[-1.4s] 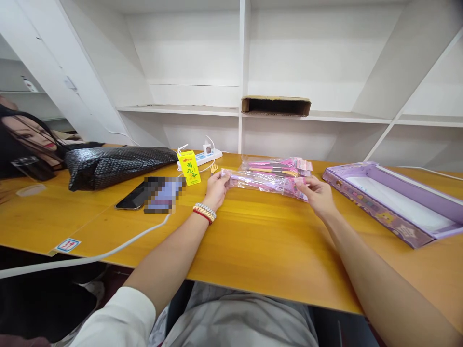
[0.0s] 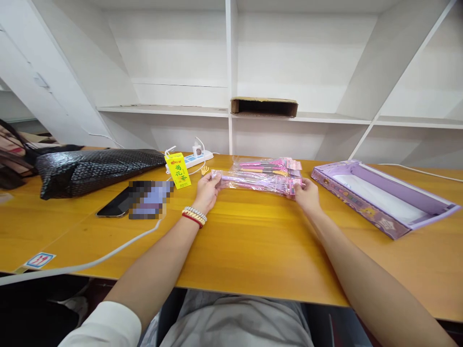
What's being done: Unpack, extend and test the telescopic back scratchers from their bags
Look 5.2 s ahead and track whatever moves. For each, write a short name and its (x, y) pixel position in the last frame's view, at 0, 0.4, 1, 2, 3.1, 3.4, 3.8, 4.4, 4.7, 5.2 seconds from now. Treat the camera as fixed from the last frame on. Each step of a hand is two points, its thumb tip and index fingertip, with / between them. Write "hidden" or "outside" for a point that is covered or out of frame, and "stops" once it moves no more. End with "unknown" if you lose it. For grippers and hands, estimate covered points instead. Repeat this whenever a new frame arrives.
right hand: (293, 183)/(293, 181) (300, 183)/(300, 180) (299, 181)/(304, 176) (295, 181)/(294, 180) (297, 181)/(304, 177) (294, 181)/(293, 179) (301, 182)/(301, 175) (297, 180)/(306, 176) (296, 179)/(298, 178) (286, 187)/(294, 183)

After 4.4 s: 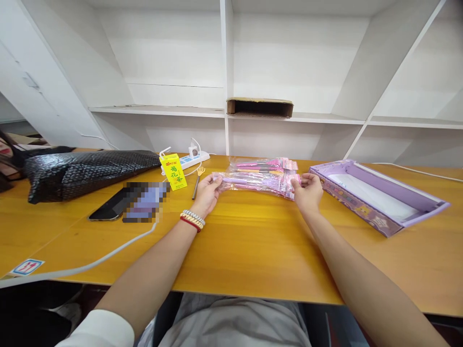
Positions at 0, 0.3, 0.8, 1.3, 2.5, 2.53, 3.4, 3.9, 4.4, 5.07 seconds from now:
right hand: (293, 180)/(301, 176) (292, 179)/(293, 178) (281, 187)/(289, 183) (282, 189)/(288, 184) (279, 194)/(282, 190) (280, 193)/(281, 189) (282, 193)/(283, 194) (286, 190)/(285, 193) (279, 190)/(281, 192) (283, 188)/(286, 191)

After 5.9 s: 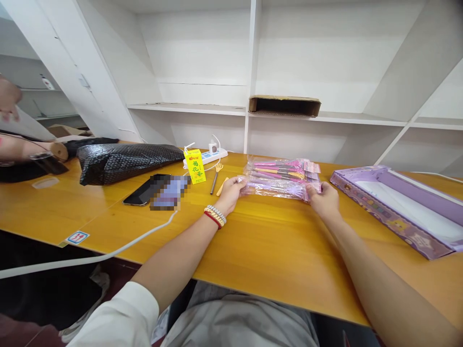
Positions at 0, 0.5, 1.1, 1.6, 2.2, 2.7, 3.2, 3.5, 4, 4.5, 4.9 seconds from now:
purple back scratcher in clear bag: (278, 186) (280, 180) (297, 190) (277, 175) (279, 185) (278, 171) (278, 172) (279, 172) stops
left hand: (250, 180)/(246, 183) (245, 177)/(242, 179) (273, 206)/(266, 202) (279, 207)/(277, 199) (254, 190)/(250, 181) (253, 164)/(246, 160) (258, 171)/(254, 171) (259, 171)/(257, 174) (244, 183)/(243, 178) (234, 184)/(225, 176) (230, 180)/(220, 178)
right hand: (308, 186)/(312, 190) (345, 177)/(314, 182) (290, 190)/(288, 195) (277, 196)/(279, 186) unknown

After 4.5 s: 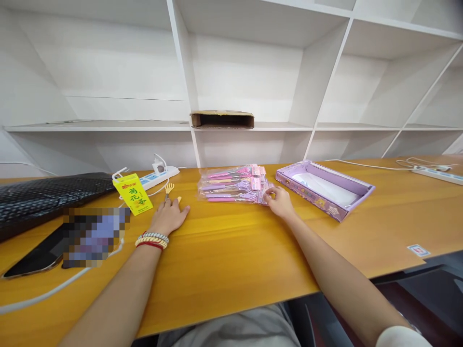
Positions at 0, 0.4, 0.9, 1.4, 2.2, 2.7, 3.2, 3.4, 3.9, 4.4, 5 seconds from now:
yellow-clawed metal back scratcher: (168, 193) (164, 198) (173, 200) (216, 194) (250, 202) (249, 204) (255, 199) (252, 200) (254, 202) stops
yellow handle sleeve: (179, 200) (179, 200) (179, 200) (183, 201) (189, 204) (193, 207) (214, 214) (212, 213) (217, 214) hidden hidden
left hand: (188, 206)/(178, 198) (183, 203)/(171, 203) (172, 210)/(170, 209) (210, 204)/(212, 198) (203, 204)/(195, 197) (194, 210)/(194, 210) (223, 212)/(220, 217) (221, 211)/(220, 215) (224, 214)/(224, 214) (225, 217)/(227, 211) (230, 219)/(232, 218)
right hand: (266, 195)/(265, 195) (265, 196)/(264, 197) (262, 197)/(262, 197) (259, 198)/(259, 200) (248, 190)/(229, 206) (247, 191)/(230, 208) (256, 185)/(237, 201) (256, 186)/(237, 203) (254, 188)/(236, 206) (250, 190)/(236, 205) (240, 203)/(230, 207)

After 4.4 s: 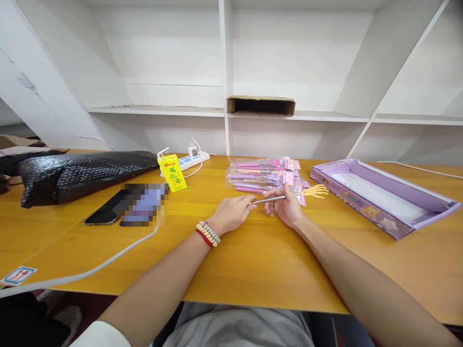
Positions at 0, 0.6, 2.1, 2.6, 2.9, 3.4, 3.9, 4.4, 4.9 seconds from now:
yellow-clawed metal back scratcher: (288, 197) (289, 197) (259, 204) (257, 202) (260, 202) (260, 205) (256, 207) stops
yellow handle sleeve: hidden hidden (221, 198) (219, 196) (221, 198) (225, 200) (234, 203) (231, 201) (234, 204)
left hand: (255, 206)/(256, 200) (260, 208)/(261, 208) (222, 199)/(217, 199) (222, 200)/(214, 203) (224, 202)/(221, 201) (223, 201)/(217, 200) (229, 204)/(227, 204) (224, 200)/(223, 200) (226, 204)/(224, 202)
right hand: (285, 182)/(266, 196) (273, 194)/(261, 196) (268, 208)/(267, 206) (264, 206)/(262, 203) (266, 205)/(262, 206) (263, 208)/(260, 208) (257, 210)/(256, 213) (261, 209)/(259, 210) (260, 211)/(263, 220)

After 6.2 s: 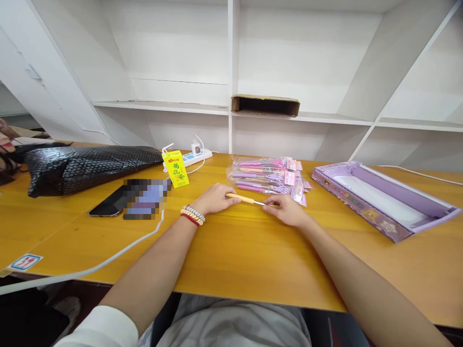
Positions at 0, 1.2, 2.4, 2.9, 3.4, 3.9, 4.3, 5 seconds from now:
yellow-clawed metal back scratcher: (264, 204) (261, 209) (256, 211) (256, 211) (258, 210) (255, 196) stops
yellow handle sleeve: (240, 198) (237, 198) (241, 204) (245, 205) (222, 197) (215, 196) (213, 199) (214, 195)
left hand: (240, 200)/(233, 202) (234, 192)/(227, 195) (232, 203)/(231, 204) (235, 204)/(234, 204) (255, 212)/(252, 209) (251, 198)/(249, 197) (248, 202)/(251, 200) (251, 198)/(251, 197)
right hand: (265, 208)/(262, 207) (260, 214)/(257, 213) (255, 212)/(271, 220) (256, 211)/(271, 219) (257, 211)/(264, 220) (267, 198)/(266, 202) (266, 198)/(271, 211) (266, 194)/(266, 202)

